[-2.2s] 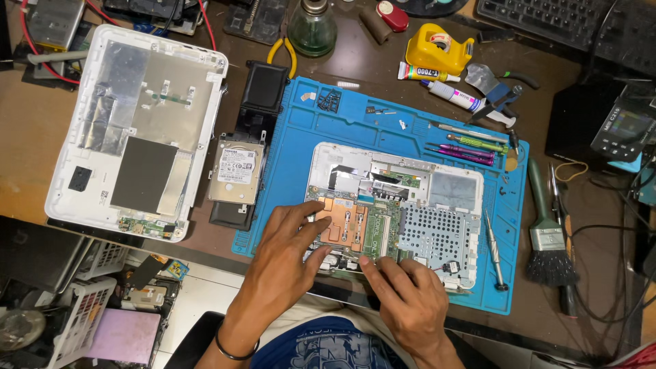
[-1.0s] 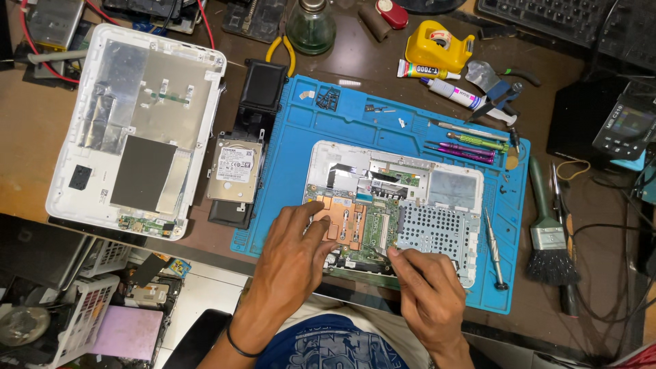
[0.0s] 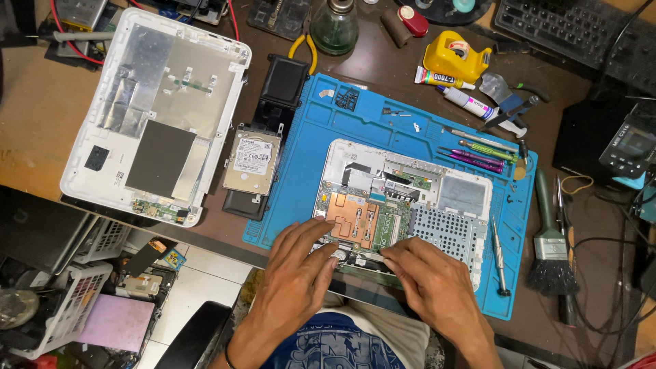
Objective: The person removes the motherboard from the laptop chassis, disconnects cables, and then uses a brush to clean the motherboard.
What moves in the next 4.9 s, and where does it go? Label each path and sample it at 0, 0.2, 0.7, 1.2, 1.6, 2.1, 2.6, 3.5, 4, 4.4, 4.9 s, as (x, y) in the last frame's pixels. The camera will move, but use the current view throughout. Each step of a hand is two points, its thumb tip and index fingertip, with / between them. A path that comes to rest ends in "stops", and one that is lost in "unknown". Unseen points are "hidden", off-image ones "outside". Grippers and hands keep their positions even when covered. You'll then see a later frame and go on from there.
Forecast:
long black plastic strip: (369, 264) (369, 264) (369, 264) (375, 267) (392, 268) (401, 272) (410, 284) (407, 272) (410, 264) (405, 260) (335, 183)
metal tweezers: (371, 253) (366, 251) (365, 252) (412, 256) (492, 274) (473, 286) (472, 294) (482, 291) (463, 275) (461, 273) (498, 279)
left hand: (336, 267)/(338, 250) (334, 266)/(340, 255) (336, 267)/(340, 247) (349, 288)/(350, 281) (364, 280)/(351, 280) (355, 269)/(358, 269) (376, 296)/(380, 293) (368, 284)/(375, 280) (386, 265)/(388, 238) (384, 259)/(379, 232) (298, 193)/(293, 181)
right hand: (390, 270)/(383, 258) (384, 265)/(379, 257) (383, 263)/(373, 257) (420, 272)/(415, 248) (476, 272)/(472, 261) (469, 286)/(460, 270) (465, 288)/(458, 272) (467, 292)/(459, 280) (464, 283)/(450, 264) (455, 276)/(448, 274) (483, 282)/(482, 261)

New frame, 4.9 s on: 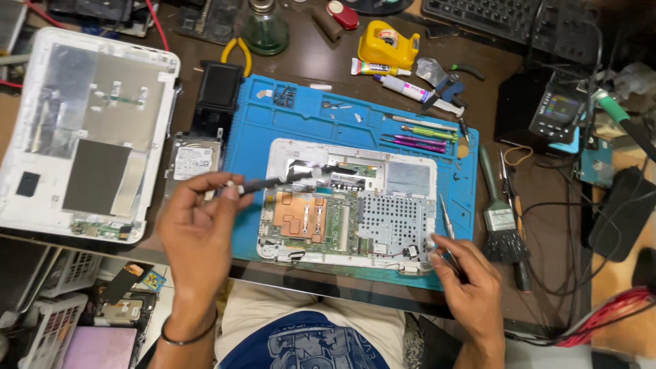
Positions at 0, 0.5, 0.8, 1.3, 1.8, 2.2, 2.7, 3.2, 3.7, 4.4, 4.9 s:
long black plastic strip: (275, 181) (205, 124) (223, 123) (219, 131) stops
metal tweezers: (449, 258) (439, 267) (445, 269) (412, 259) (316, 250) (304, 244) (305, 242) (305, 241) (299, 242) (301, 234) (297, 240)
left hand: (235, 194)/(229, 184) (196, 158)/(190, 159) (211, 167)/(212, 160) (300, 277)/(297, 250) (298, 291)/(293, 279) (247, 260)/(247, 248) (246, 256)/(254, 246) (273, 264)/(269, 244) (290, 276)/(270, 244) (287, 271)/(273, 242) (286, 271)/(271, 242)
right hand: (435, 263)/(433, 243) (428, 274)/(423, 256) (435, 281)/(445, 261) (416, 280)/(418, 257) (329, 269)/(326, 258) (320, 258)/(318, 251) (321, 259)/(319, 249) (320, 259)/(317, 247) (322, 255)/(312, 249) (325, 246)/(313, 239) (324, 252)/(312, 243)

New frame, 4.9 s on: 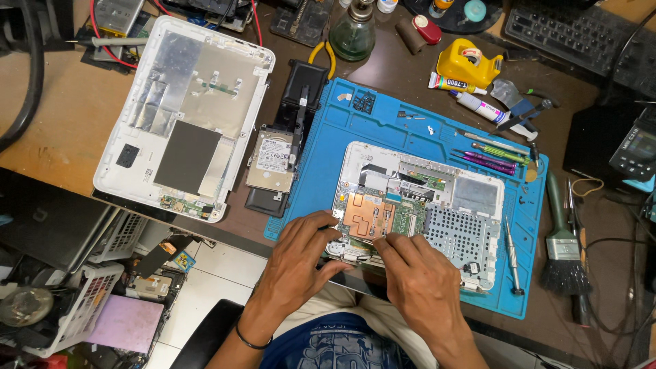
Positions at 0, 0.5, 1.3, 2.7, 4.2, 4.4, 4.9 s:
metal tweezers: (364, 241) (365, 242) (360, 238) (364, 240) (490, 250) (546, 253) (435, 213)
left hand: (353, 269)/(342, 239) (351, 270)/(341, 241) (353, 269)/(339, 241) (354, 267)/(340, 243) (346, 268)/(347, 243) (341, 234)/(344, 219) (386, 206)/(385, 207)
right hand: (390, 256)/(379, 246) (388, 259)/(379, 248) (384, 249)/(374, 242) (395, 254)/(379, 245) (491, 269)/(500, 249) (545, 275)/(562, 260) (459, 229)/(448, 220)

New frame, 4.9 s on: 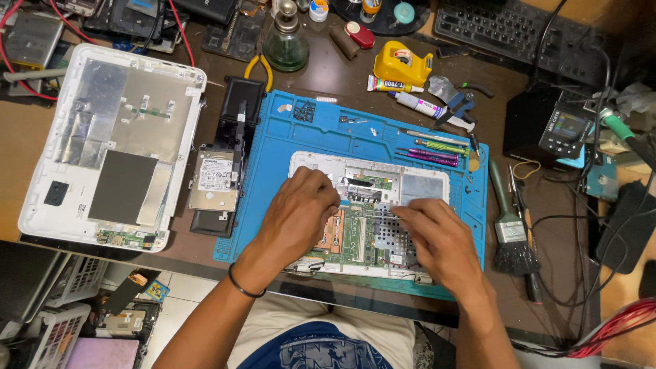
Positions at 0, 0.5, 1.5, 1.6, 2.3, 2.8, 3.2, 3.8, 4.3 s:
metal tweezers: (381, 215) (363, 201) (327, 198) (324, 200) (329, 200) (333, 196) (325, 198) (369, 196) (359, 203)
left hand: (335, 213)/(334, 215) (342, 228)/(338, 216) (295, 209)/(300, 202) (301, 212)/(305, 208) (305, 215)/(302, 210) (306, 205)/(307, 204) (303, 202)/(309, 201) (307, 203)/(325, 199) (330, 210)/(342, 206)
right hand: (405, 228)/(394, 221) (386, 211)/(374, 212) (355, 206)/(343, 203) (348, 206)/(339, 205) (339, 202)/(328, 203) (353, 203)/(343, 201) (342, 203)/(334, 201) (386, 205)/(378, 200) (375, 211)/(368, 206)

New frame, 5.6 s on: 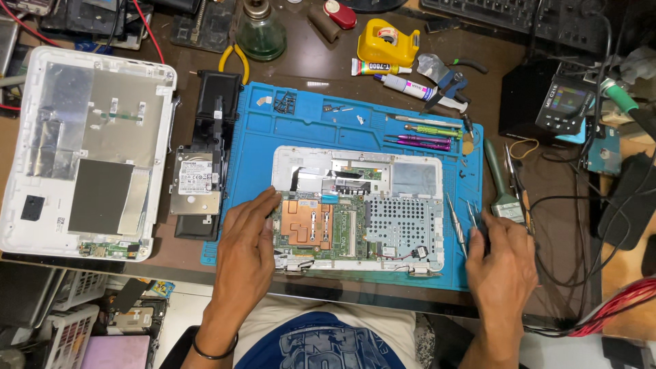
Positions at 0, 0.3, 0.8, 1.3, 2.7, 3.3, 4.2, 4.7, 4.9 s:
metal tweezers: (474, 218) (479, 236) stops
silver precision screwdriver: (457, 228) (457, 228) (457, 228) (457, 228) (418, 273) (402, 266) (400, 269) (399, 271) (397, 279)
left hand: (267, 229)/(280, 202) (268, 228)/(284, 202) (276, 229)/(280, 207) (273, 227)/(276, 208) (351, 273)/(361, 264) (391, 280)/(401, 260) (399, 275)/(389, 271) (377, 286)/(355, 278) (372, 277)/(362, 273)
right hand: (478, 241)/(487, 218) (436, 251)/(409, 226) (509, 251)/(511, 245) (489, 254)/(490, 246) (419, 284)/(425, 280) (395, 281)/(435, 286) (428, 293)/(418, 296) (399, 288)/(406, 271) (403, 289)/(396, 269)

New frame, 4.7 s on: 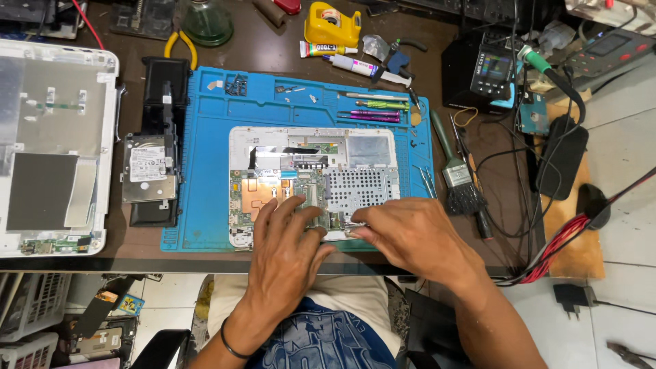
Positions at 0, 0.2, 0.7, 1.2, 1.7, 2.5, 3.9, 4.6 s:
silver precision screwdriver: (355, 225) (352, 232) (367, 225) (380, 226) (452, 222) (412, 198) (397, 213) (397, 213)
left hand: (339, 247)/(317, 242) (334, 242)/(324, 239) (346, 236)/(340, 231) (339, 231)/(338, 234) (300, 198)/(316, 191) (290, 110)/(287, 105) (219, 230)/(229, 212) (214, 229)/(224, 210)
right hand: (355, 241)/(362, 226) (359, 240)/(351, 224) (374, 233)/(368, 224) (391, 231)/(387, 219) (468, 229)/(470, 221) (415, 223)/(417, 208) (331, 207)/(339, 187) (332, 209)/(341, 177)

